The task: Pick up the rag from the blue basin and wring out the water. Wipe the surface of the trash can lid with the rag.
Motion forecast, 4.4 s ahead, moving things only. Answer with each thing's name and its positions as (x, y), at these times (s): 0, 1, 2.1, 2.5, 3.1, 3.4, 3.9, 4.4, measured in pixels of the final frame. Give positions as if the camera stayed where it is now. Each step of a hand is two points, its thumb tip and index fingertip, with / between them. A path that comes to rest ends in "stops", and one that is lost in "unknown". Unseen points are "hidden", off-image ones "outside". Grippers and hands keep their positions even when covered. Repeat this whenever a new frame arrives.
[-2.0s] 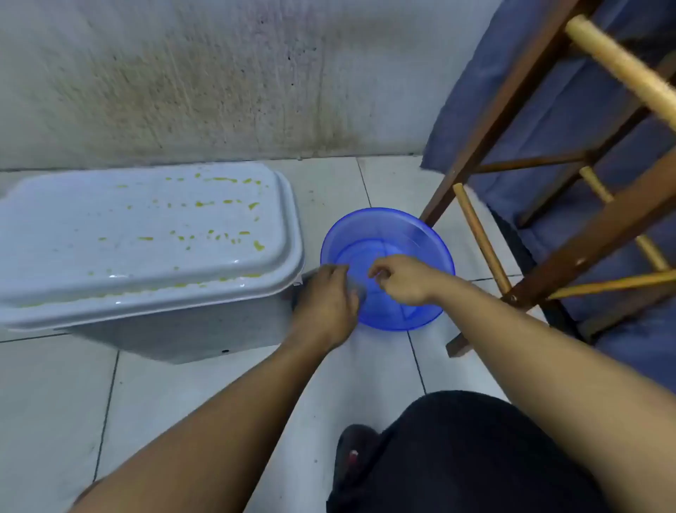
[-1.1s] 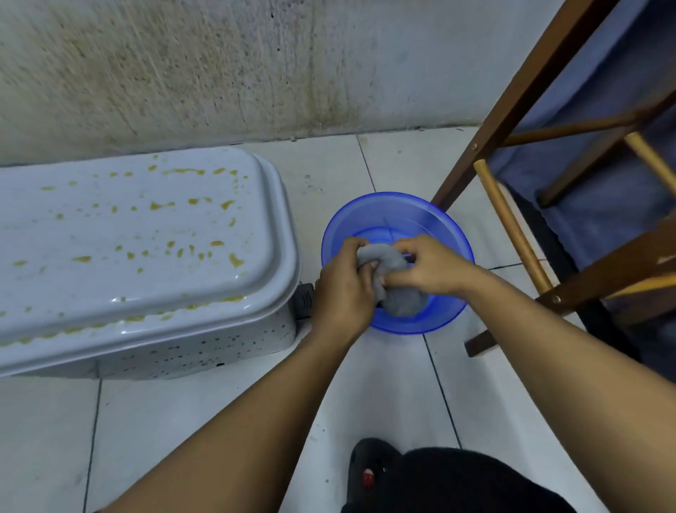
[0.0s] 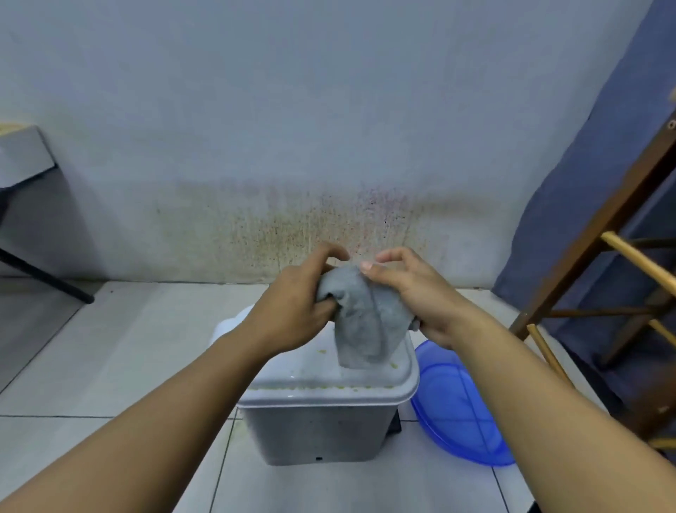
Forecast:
gray cleaning rag: (365, 312) (397, 301) (301, 318) (383, 321) (381, 319) (370, 322) (304, 316) (255, 326)
left hand: (336, 298)/(348, 255) (224, 320)/(231, 328) (215, 332)/(238, 335) (217, 330)/(238, 331) (219, 326)/(237, 327) (221, 326)/(239, 327) (219, 328)/(239, 330) (214, 339)/(231, 328)
right hand: (358, 268)/(367, 261) (422, 285)/(402, 279) (316, 313)/(304, 307) (392, 305)/(370, 292) (382, 309)/(381, 287) (388, 314)/(382, 316) (321, 308)/(313, 307) (270, 323)/(244, 310)

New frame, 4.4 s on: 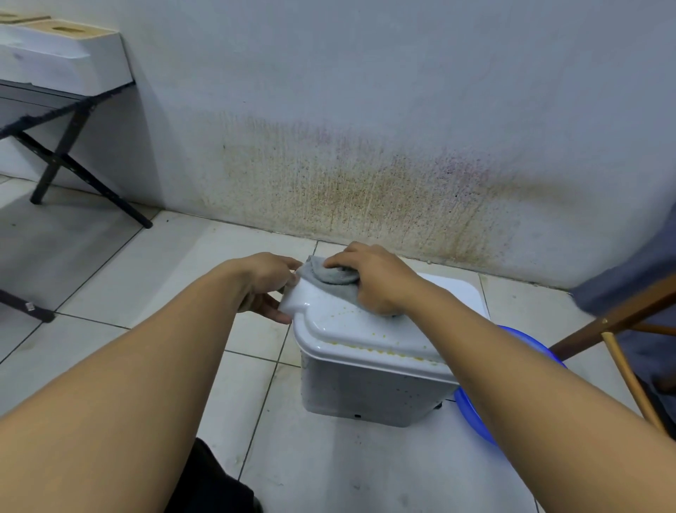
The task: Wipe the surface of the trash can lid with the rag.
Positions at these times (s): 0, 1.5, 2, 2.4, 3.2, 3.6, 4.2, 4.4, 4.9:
gray cleaning rag: (333, 279) (343, 336) (429, 361) (511, 360) (434, 268) (343, 281) (425, 289) (358, 276) (387, 289)
left hand: (290, 284)/(305, 277) (300, 281)/(307, 280) (300, 278)/(304, 281) (299, 278)/(304, 282) (291, 277)/(304, 278) (293, 280)/(306, 283) (309, 282)/(320, 282) stops
right hand: (349, 279)/(323, 261) (371, 322)/(335, 325) (456, 352)/(428, 356) (547, 353)/(509, 356) (456, 283)/(441, 267) (357, 303)/(350, 271) (432, 284)/(436, 274) (356, 284)/(370, 262) (389, 326)/(393, 285)

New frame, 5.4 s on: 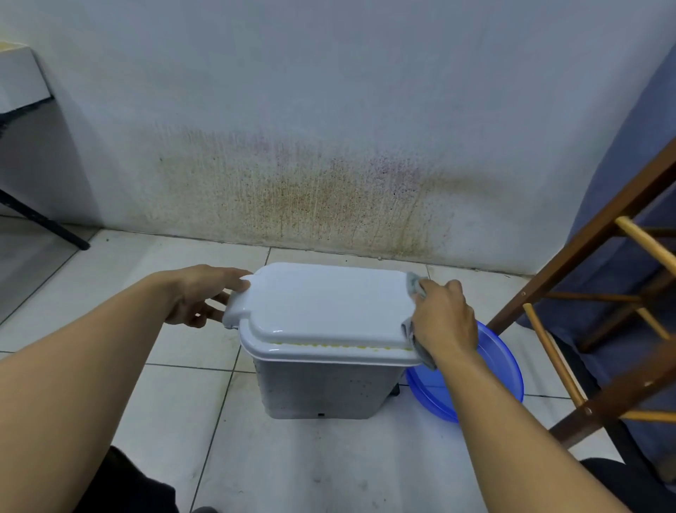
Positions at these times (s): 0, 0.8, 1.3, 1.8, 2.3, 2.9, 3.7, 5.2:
gray cleaning rag: (413, 312) (323, 263) (284, 269) (392, 278) (349, 302) (257, 276) (396, 286) (311, 275)
right hand: (432, 302)/(421, 289) (319, 275)/(328, 252) (282, 300)/(281, 261) (391, 293)/(394, 266) (350, 279)/(375, 252) (254, 281)/(275, 254) (407, 289)/(411, 287) (321, 290)/(324, 261)

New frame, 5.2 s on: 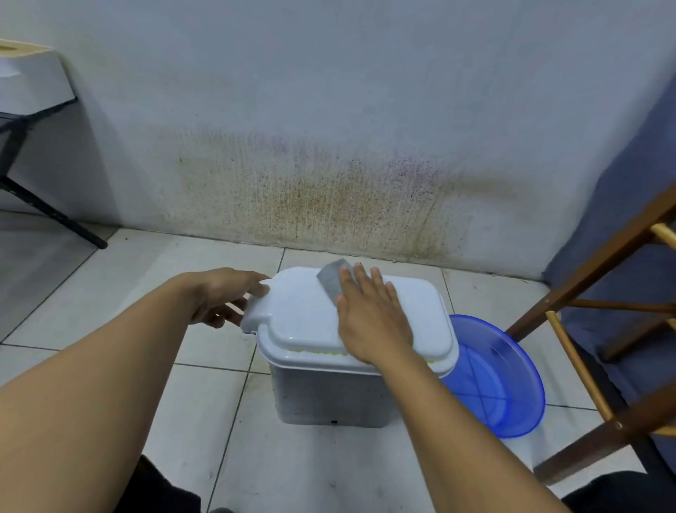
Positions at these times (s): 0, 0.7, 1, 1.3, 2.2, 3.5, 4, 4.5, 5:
gray cleaning rag: (334, 278) (426, 277) (450, 318) (464, 356) (440, 408) (387, 357) (432, 388) (419, 365) (426, 359)
left hand: (262, 289)/(275, 292) (303, 304)/(282, 258) (315, 323)/(300, 263) (316, 325)/(299, 263) (317, 316)/(301, 266) (322, 311)/(301, 261) stops
right hand: (344, 294)/(346, 265) (433, 282)/(432, 267) (453, 292)/(438, 278) (464, 323)/(439, 307) (460, 365)/(459, 339) (397, 369)/(391, 349) (443, 362)/(437, 332) (413, 356)/(428, 342) (426, 354)/(436, 340)

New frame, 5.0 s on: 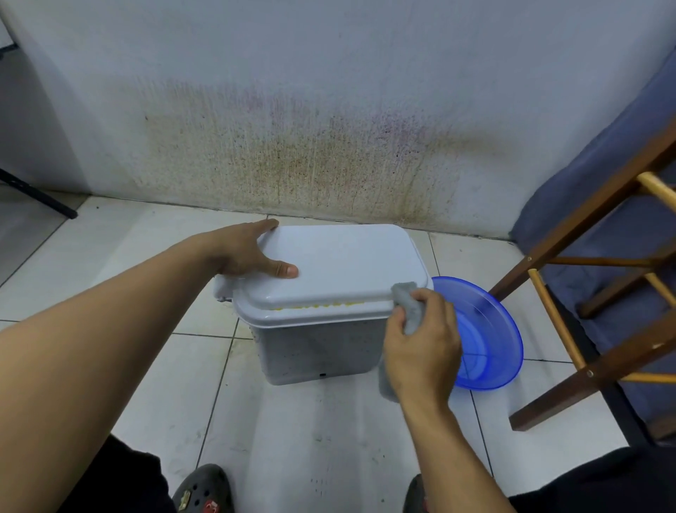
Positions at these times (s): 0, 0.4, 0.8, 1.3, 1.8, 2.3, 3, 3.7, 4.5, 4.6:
gray cleaning rag: (404, 315) (371, 313) (292, 308) (275, 320) (398, 259) (316, 275) (405, 325) (366, 361) (287, 368) (253, 373)
right hand: (404, 310)/(414, 296) (372, 311)/(379, 296) (290, 322)/(297, 300) (269, 326)/(275, 297) (400, 282)/(406, 247) (305, 307)/(323, 265) (419, 310)/(448, 284) (382, 335)/(395, 310) (302, 336)/(307, 316) (272, 333)/(278, 316)

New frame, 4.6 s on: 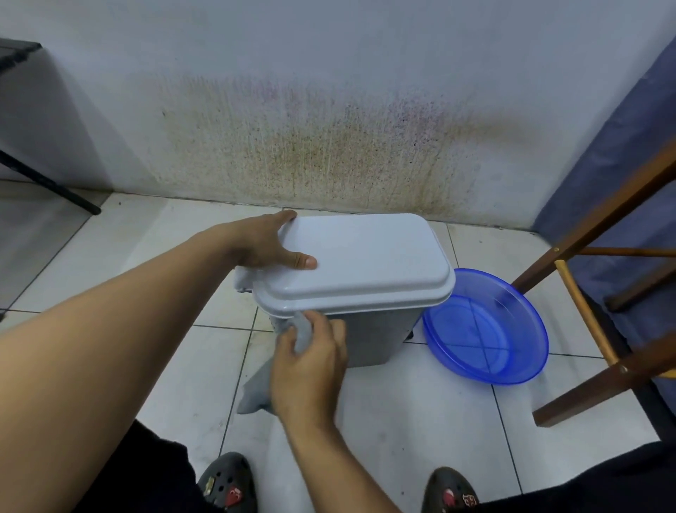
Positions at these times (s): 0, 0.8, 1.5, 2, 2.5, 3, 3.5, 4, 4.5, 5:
gray cleaning rag: (275, 365) (364, 314) (248, 288) (302, 317) (230, 330) (415, 288) (390, 273) (394, 303) (404, 309) (378, 363)
gray trash can with white lid: (348, 289) (348, 289) (348, 289) (348, 289) (348, 289) (344, 291) (333, 280) (333, 274) stops
left hand: (317, 262)/(294, 212) (318, 263)/(294, 212) (316, 263)/(293, 208) (317, 260)/(292, 208) (316, 263)/(292, 210) (318, 262)/(293, 209) (325, 262)/(279, 229) (337, 270)/(320, 219) (341, 268)/(321, 218) (342, 269)/(321, 218)
right hand: (292, 325)/(297, 308) (372, 312)/(378, 282) (257, 317)/(262, 296) (311, 323)/(299, 295) (239, 355)/(229, 334) (414, 298)/(426, 267) (395, 283)/(414, 242) (392, 282)/(390, 256) (421, 279)/(430, 266) (379, 324)/(373, 300)

